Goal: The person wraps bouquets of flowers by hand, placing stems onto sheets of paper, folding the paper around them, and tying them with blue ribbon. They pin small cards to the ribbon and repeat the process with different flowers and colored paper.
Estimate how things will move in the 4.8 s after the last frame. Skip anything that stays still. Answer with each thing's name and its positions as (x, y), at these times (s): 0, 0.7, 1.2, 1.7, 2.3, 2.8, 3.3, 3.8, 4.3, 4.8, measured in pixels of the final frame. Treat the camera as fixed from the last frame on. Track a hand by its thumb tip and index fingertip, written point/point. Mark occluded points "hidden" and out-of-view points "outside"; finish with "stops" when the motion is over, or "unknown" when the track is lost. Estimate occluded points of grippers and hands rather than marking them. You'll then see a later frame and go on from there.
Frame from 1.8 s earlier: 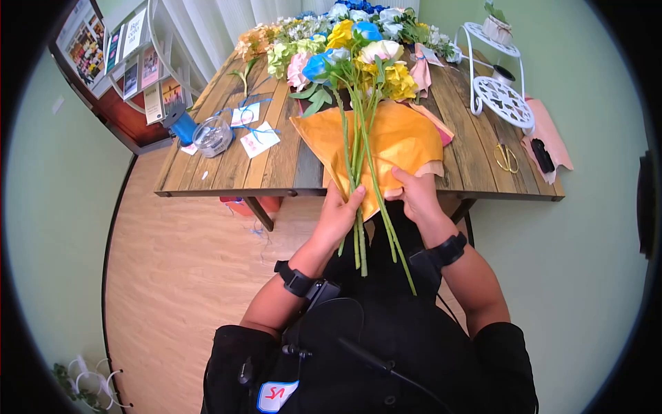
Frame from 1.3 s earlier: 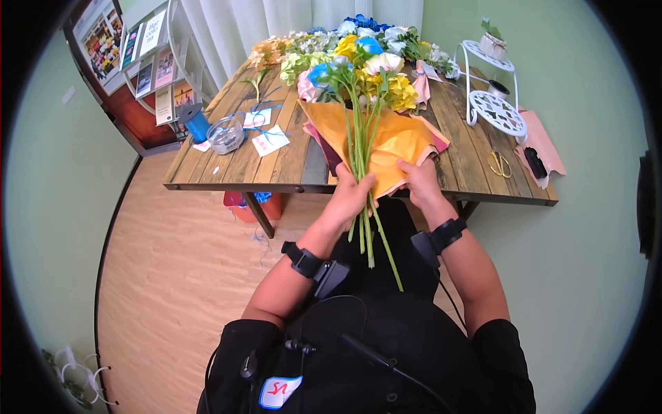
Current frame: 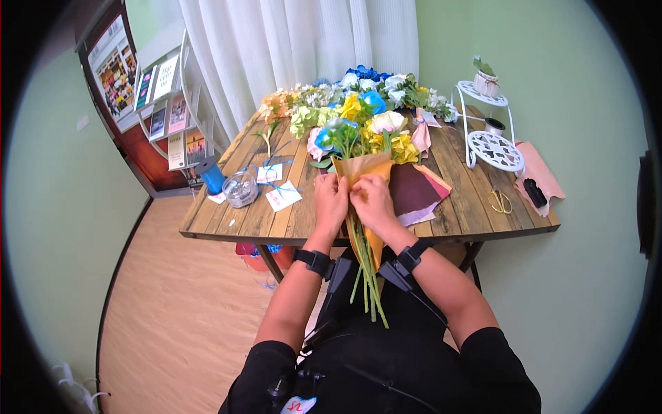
mixed flower bouquet: (359, 145) (370, 144) (367, 144) (368, 133) (362, 120) (359, 112) (363, 122) stops
orange wrapping paper: (365, 202) (378, 200) (375, 207) (382, 190) (377, 173) (374, 163) (373, 174) (372, 172) (372, 176) (367, 169)
left hand: (343, 179)/(338, 185) (389, 187)/(388, 177) (372, 181)/(365, 188) (378, 169)/(383, 167) (379, 154)/(375, 146) (376, 143)/(373, 139) (364, 154)/(341, 151) (350, 158)/(344, 161) (338, 173)/(332, 166) (332, 159)/(335, 164)
right hand: (354, 192)/(358, 189) (392, 177)/(380, 171) (387, 182)/(383, 183) (388, 166)/(389, 171) (380, 158)/(383, 153) (377, 150)/(382, 142) (388, 155)/(394, 155) (388, 165)/(395, 162) (413, 170)/(413, 168) (395, 152)/(397, 147)

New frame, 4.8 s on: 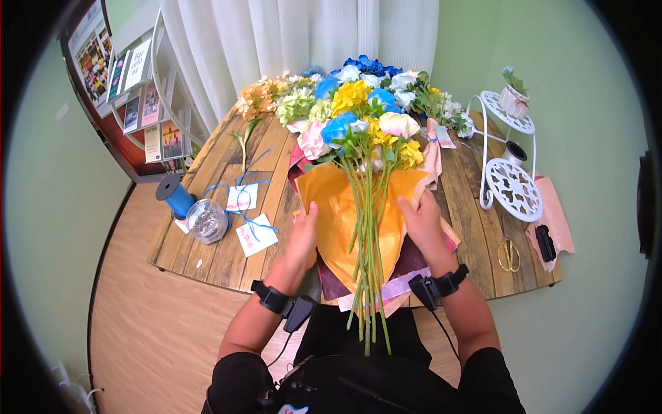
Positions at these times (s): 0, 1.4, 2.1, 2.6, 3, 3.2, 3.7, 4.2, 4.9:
orange wrapping paper: (362, 217) (372, 211) (368, 226) (367, 234) stops
blue ribbon piece: (252, 225) (252, 225) (252, 225) (252, 225) (252, 225) (252, 225) (252, 225) (252, 225) (223, 194)
left hand: (317, 202)/(321, 201) (418, 231)/(406, 208) (354, 289)/(352, 279) (376, 315)/(379, 312) (374, 238)/(363, 231) (379, 237)/(369, 226) (383, 282)/(364, 255) (269, 214)/(254, 214) (209, 188)/(204, 188)
right hand: (401, 199)/(404, 191) (408, 203)/(406, 205) (370, 212)/(382, 209) (363, 209)/(381, 202) (363, 212)/(377, 207) (364, 213)/(368, 213) (362, 221)/(361, 214) stops

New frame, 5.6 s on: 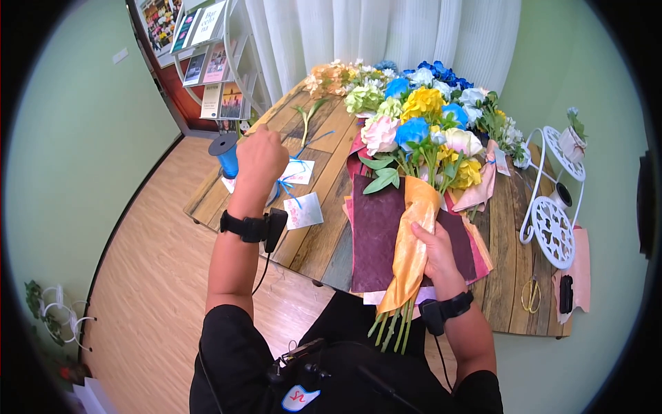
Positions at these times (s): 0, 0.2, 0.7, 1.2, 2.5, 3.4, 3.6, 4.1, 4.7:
blue ribbon piece: (290, 161) (311, 165) (377, 177) (385, 192) (405, 207) (440, 211) (417, 215) (415, 213) (413, 211)
left hand: (277, 144)/(271, 148) (288, 130)/(283, 139) (363, 187)/(355, 191) (407, 212)/(409, 221) (409, 218)/(409, 215) (416, 205)/(405, 209) (418, 194)/(412, 202) (418, 198)/(415, 196) (411, 220)/(407, 219)
right hand: (413, 224)/(415, 217) (413, 224)/(415, 216) (417, 223)/(417, 215) (419, 222)/(419, 212) (410, 227)/(420, 225) (428, 235)/(437, 236) (418, 227)/(425, 221) (408, 220)/(411, 218) (417, 216)/(419, 214)

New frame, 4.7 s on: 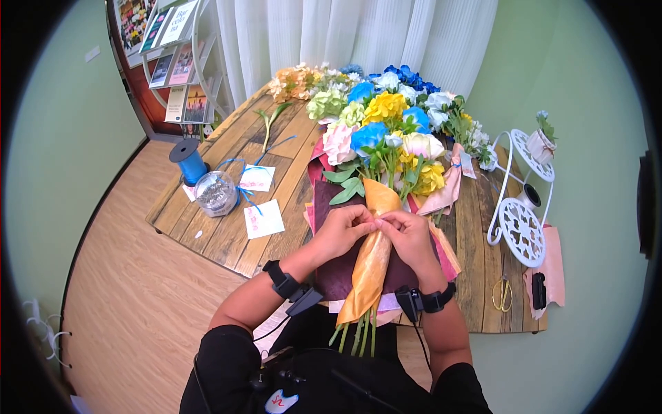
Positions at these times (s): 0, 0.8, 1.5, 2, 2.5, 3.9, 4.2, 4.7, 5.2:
blue ribbon piece: (374, 219) (398, 224) (395, 222) (394, 220) hidden (385, 234) (380, 243) stops
left hand: (374, 226)/(370, 226) (386, 225)/(382, 226) (393, 224)/(391, 225) (389, 216)/(388, 218) (381, 223)/(380, 219) (374, 212)/(364, 211) (367, 224)/(355, 224) (370, 241)/(365, 232) (365, 245)/(364, 241)
right hand: (380, 223)/(383, 221) (401, 228)/(413, 229) (385, 215)/(396, 220) (399, 228)/(400, 220) (401, 206)/(396, 219) (416, 221)/(415, 228) (409, 232)/(410, 237) (389, 247)/(392, 242) (392, 251)/(393, 249)

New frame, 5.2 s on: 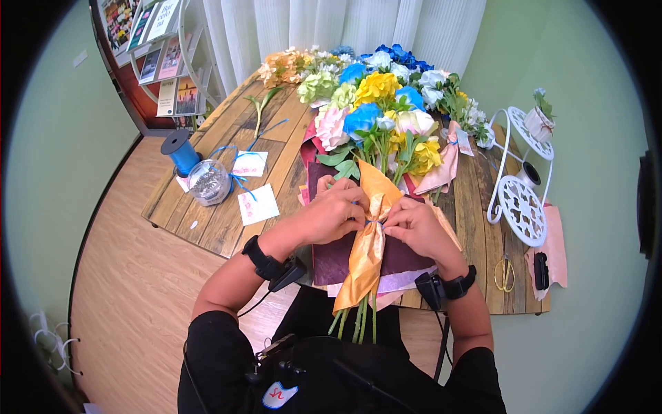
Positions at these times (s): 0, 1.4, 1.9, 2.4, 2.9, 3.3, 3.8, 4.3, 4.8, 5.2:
blue ribbon piece: (374, 221) (379, 214) (377, 214) (379, 214) (378, 216) (385, 209) (384, 210) (370, 218) (376, 215) (377, 215)
left hand: (361, 226)/(360, 222) (370, 212)/(375, 214) (370, 213)/(373, 211) (371, 214)/(375, 212) (374, 222)/(380, 219) (373, 216)/(377, 217) (373, 217)/(375, 216) (372, 223)/(373, 219) (368, 222)/(368, 219) (370, 221)/(367, 219)
right hand: (390, 231)/(390, 229) (387, 223)/(385, 216) (384, 225)/(381, 217) (382, 222)/(391, 213) (381, 219)/(388, 212) (382, 219)/(386, 214) stops

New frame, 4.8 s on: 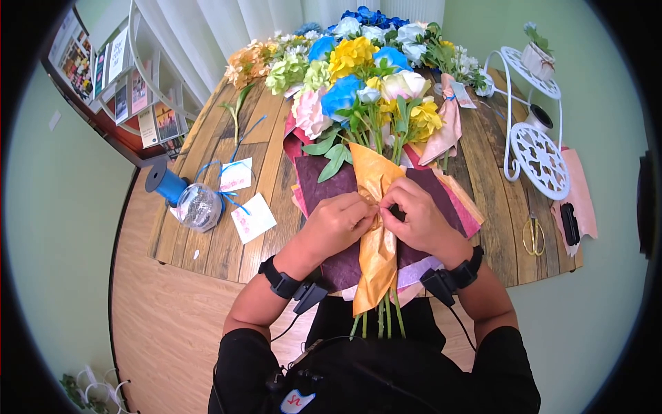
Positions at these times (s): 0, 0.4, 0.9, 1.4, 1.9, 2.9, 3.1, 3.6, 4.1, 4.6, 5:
left hand: (370, 216)/(369, 213) (372, 214)/(367, 214) (372, 214)/(368, 214) (375, 217)/(370, 215) (374, 218)/(373, 213) (364, 220)/(361, 211) (361, 222)/(364, 207) (367, 219)/(369, 213) (365, 217)/(365, 211) (364, 219)/(360, 205) (257, 196)/(263, 177)
right hand: (386, 212)/(390, 206) (385, 208)/(388, 207) (384, 206)/(383, 204) (382, 207)/(383, 205) (385, 213)/(389, 208) (399, 192)/(404, 190) (389, 199)/(394, 193) (383, 206)/(387, 198) (387, 201)/(392, 195) (391, 193)/(395, 189) (399, 184)/(403, 178)

